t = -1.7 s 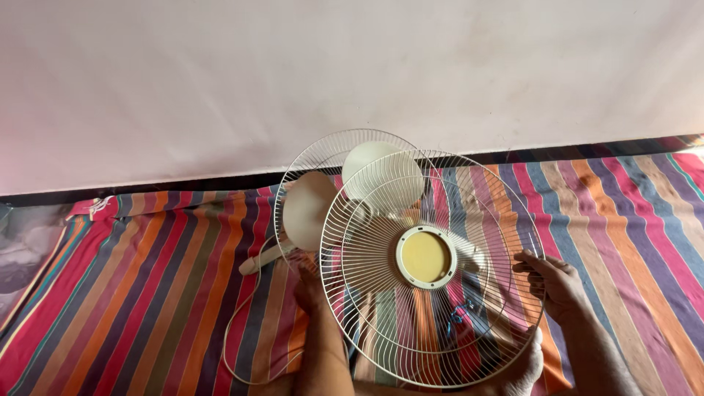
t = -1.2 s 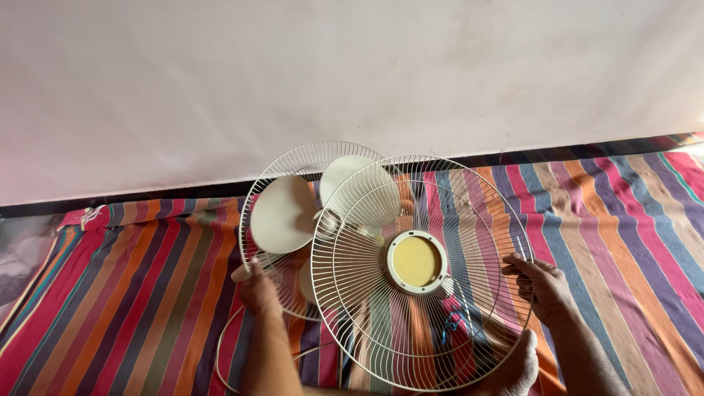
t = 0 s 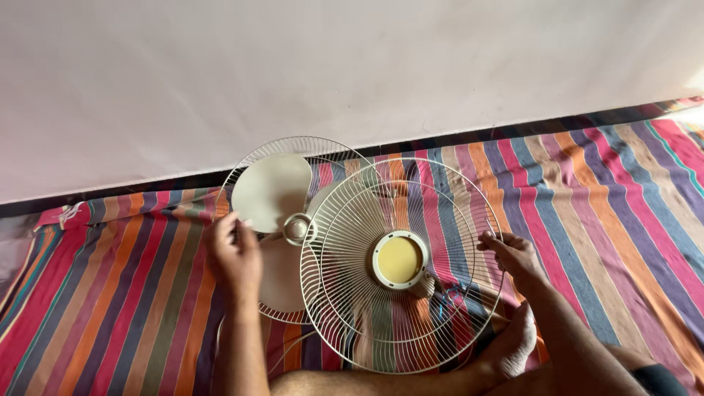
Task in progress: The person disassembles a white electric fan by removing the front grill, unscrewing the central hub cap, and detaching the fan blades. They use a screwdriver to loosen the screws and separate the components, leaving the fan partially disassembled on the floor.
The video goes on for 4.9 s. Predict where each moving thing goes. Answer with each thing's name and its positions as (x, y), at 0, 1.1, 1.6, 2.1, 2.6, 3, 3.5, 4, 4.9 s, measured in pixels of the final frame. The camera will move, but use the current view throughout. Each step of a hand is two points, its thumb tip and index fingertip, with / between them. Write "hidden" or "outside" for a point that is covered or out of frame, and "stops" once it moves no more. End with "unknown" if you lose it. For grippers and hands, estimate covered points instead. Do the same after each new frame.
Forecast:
white wire front fan grill with yellow hub cap: (400, 261) (415, 277) (410, 277) (404, 233) (388, 217) (394, 232) (376, 238) (387, 230) (394, 244)
green-handled screwdriver: hidden hidden hidden hidden hidden hidden hidden (471, 223) (510, 195)
left hand: (249, 227)/(239, 219) (327, 245)/(320, 233) (324, 243)/(318, 235) (315, 231)/(305, 227) (448, 355)/(445, 355) (439, 374)/(437, 371) (321, 210)/(311, 203) (325, 209)/(323, 194) (322, 246)/(320, 216)
right hand: (486, 235)/(483, 241) (503, 243)/(515, 254) (514, 235)/(510, 234) (499, 231)/(493, 242) (481, 211)/(476, 223) (485, 226)/(477, 237) (457, 230)/(450, 242) (465, 223)/(460, 233) (498, 204)/(498, 200)

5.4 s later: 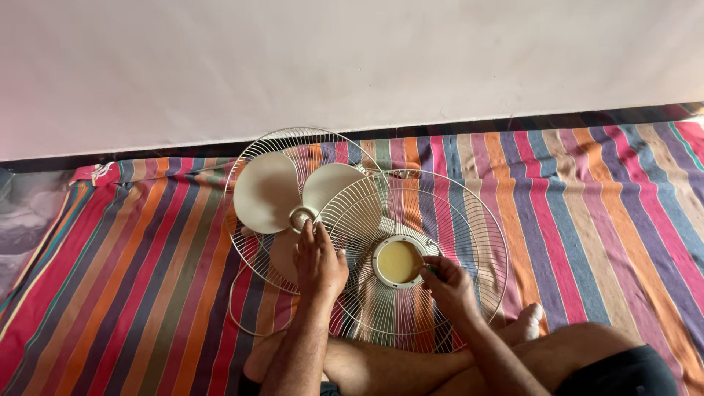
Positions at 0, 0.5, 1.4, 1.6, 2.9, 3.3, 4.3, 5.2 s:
green-handled screwdriver: (431, 267) (435, 268) (435, 263) (434, 263) (424, 251) stops
left hand: (342, 250)/(315, 221) (401, 255)/(406, 264) (422, 248)/(428, 248) (422, 249)/(424, 247) (417, 247)/(426, 248) stops

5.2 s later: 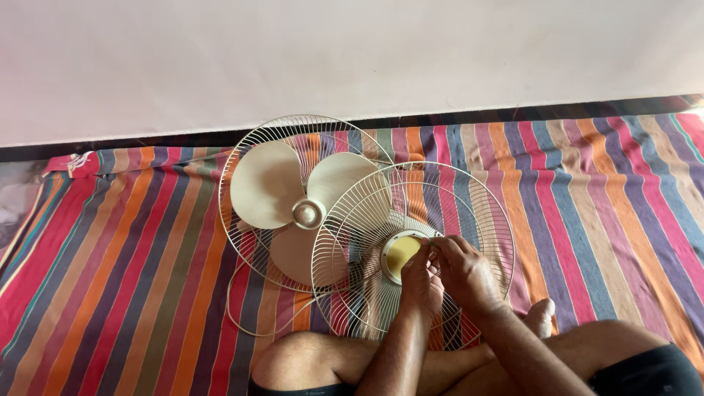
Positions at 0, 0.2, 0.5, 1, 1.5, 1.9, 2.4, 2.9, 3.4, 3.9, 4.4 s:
white wire front fan grill with yellow hub cap: (405, 252) (405, 252) (405, 252) (405, 252) (405, 252) (405, 252) (421, 256) stops
green-handled screwdriver: (434, 247) (435, 246) (435, 246) (435, 248) (434, 250) (433, 247) (445, 245) (456, 242) (460, 253) (451, 298) (453, 301)
left hand: (423, 241)/(433, 243) (423, 241)/(432, 244) (426, 242)/(436, 245) (428, 247)/(439, 244) (421, 244)/(431, 245) (419, 240)/(428, 243) (412, 235)/(417, 233) (415, 234)/(416, 234) (409, 238)/(408, 237) (406, 269)/(401, 273) (430, 294)/(433, 287)
right hand: (436, 252)/(434, 239) (436, 257)/(429, 241) (434, 251)/(436, 239) (435, 246)/(439, 244) (429, 252)/(436, 241) (431, 254)/(434, 244) (440, 252)/(428, 238) (456, 248)/(453, 237) (456, 258)/(457, 250) (448, 303)/(449, 289) (450, 303)/(453, 289)

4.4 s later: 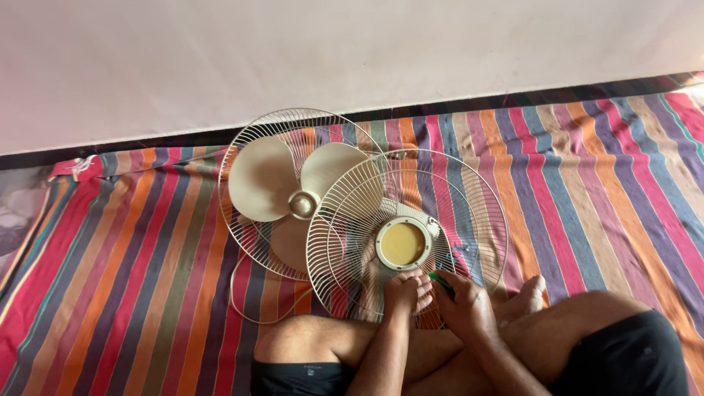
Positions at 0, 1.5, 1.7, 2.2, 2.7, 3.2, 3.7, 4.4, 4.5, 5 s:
green-handled screwdriver: (438, 279) (438, 278) (433, 275) (428, 267) (426, 268) (431, 267) (434, 270) (421, 266) stops
left hand: (419, 277)/(421, 270) (426, 273)/(427, 268) (425, 270)/(431, 268) (424, 269)/(431, 267) (425, 271)/(430, 269) (422, 265)/(427, 265) (420, 261)/(429, 268) stops
right hand: (435, 282)/(437, 268) (435, 282)/(437, 272) (432, 283)/(434, 271) (443, 281)/(433, 262) (426, 274)/(434, 274) (431, 270)/(437, 278) (426, 269)/(435, 280) (420, 271)/(427, 272) (419, 267)/(426, 269) (425, 271)/(428, 263)

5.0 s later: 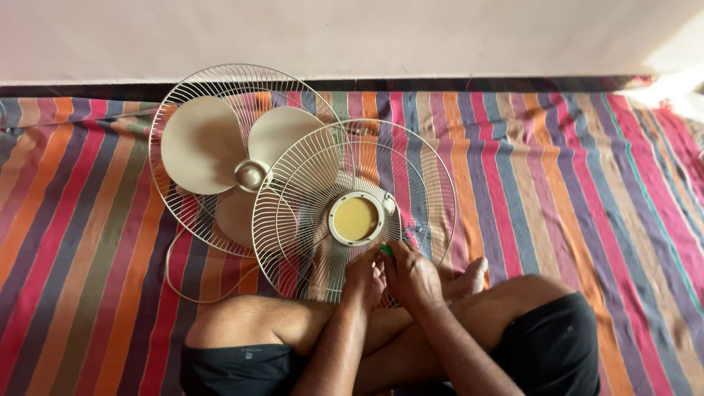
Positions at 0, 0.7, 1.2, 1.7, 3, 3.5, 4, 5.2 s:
green-handled screwdriver: (386, 251) (387, 249) (387, 250) (394, 245) (357, 233) (351, 234) stops
left hand: (377, 246)/(377, 248) (380, 250)/(385, 245) (364, 253)/(358, 245) (365, 252)/(357, 245) (332, 221)/(335, 218) (330, 224)/(334, 219) (335, 226)/(338, 222) (337, 220)/(340, 221)
right hand: (385, 256)/(389, 248) (384, 252)/(390, 254) (387, 254)/(391, 250) (392, 249)/(394, 242) (359, 241)/(359, 228) (353, 241)/(355, 232) (342, 233)/(355, 238) (344, 229)/(353, 236)

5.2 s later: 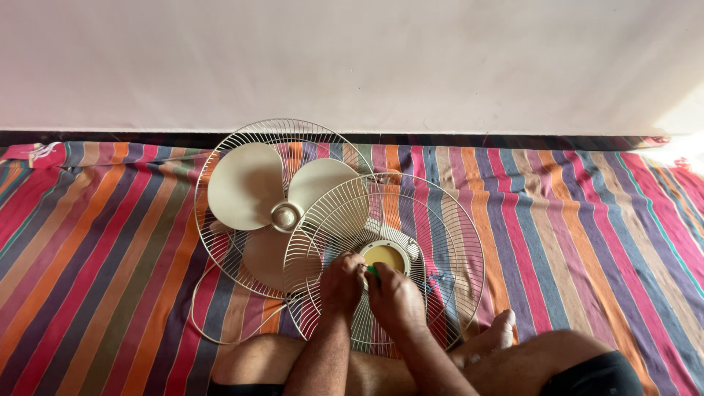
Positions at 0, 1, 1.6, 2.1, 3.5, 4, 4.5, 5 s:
white wire front fan grill with yellow hub cap: (385, 259) (385, 259) (385, 259) (385, 259) (379, 267) (369, 227) (357, 208) (395, 181)
green-handled screwdriver: (371, 270) (412, 260) (405, 253) (405, 254) (421, 256) (421, 245) (449, 232) (487, 206)
left hand: (359, 259)/(362, 259) (403, 259)/(403, 249) (405, 255)/(407, 257) (398, 257)/(408, 256) (298, 228)/(296, 240) (269, 213)/(270, 227) (249, 216)/(264, 227) (282, 193)/(295, 213)
right hand: (368, 269)/(376, 276) (413, 269)/(412, 254) (407, 257)/(405, 255) (405, 256)/(412, 260) (407, 258)/(410, 257) (413, 248)/(410, 243) (433, 228)/(442, 220) (484, 211)/(476, 215)

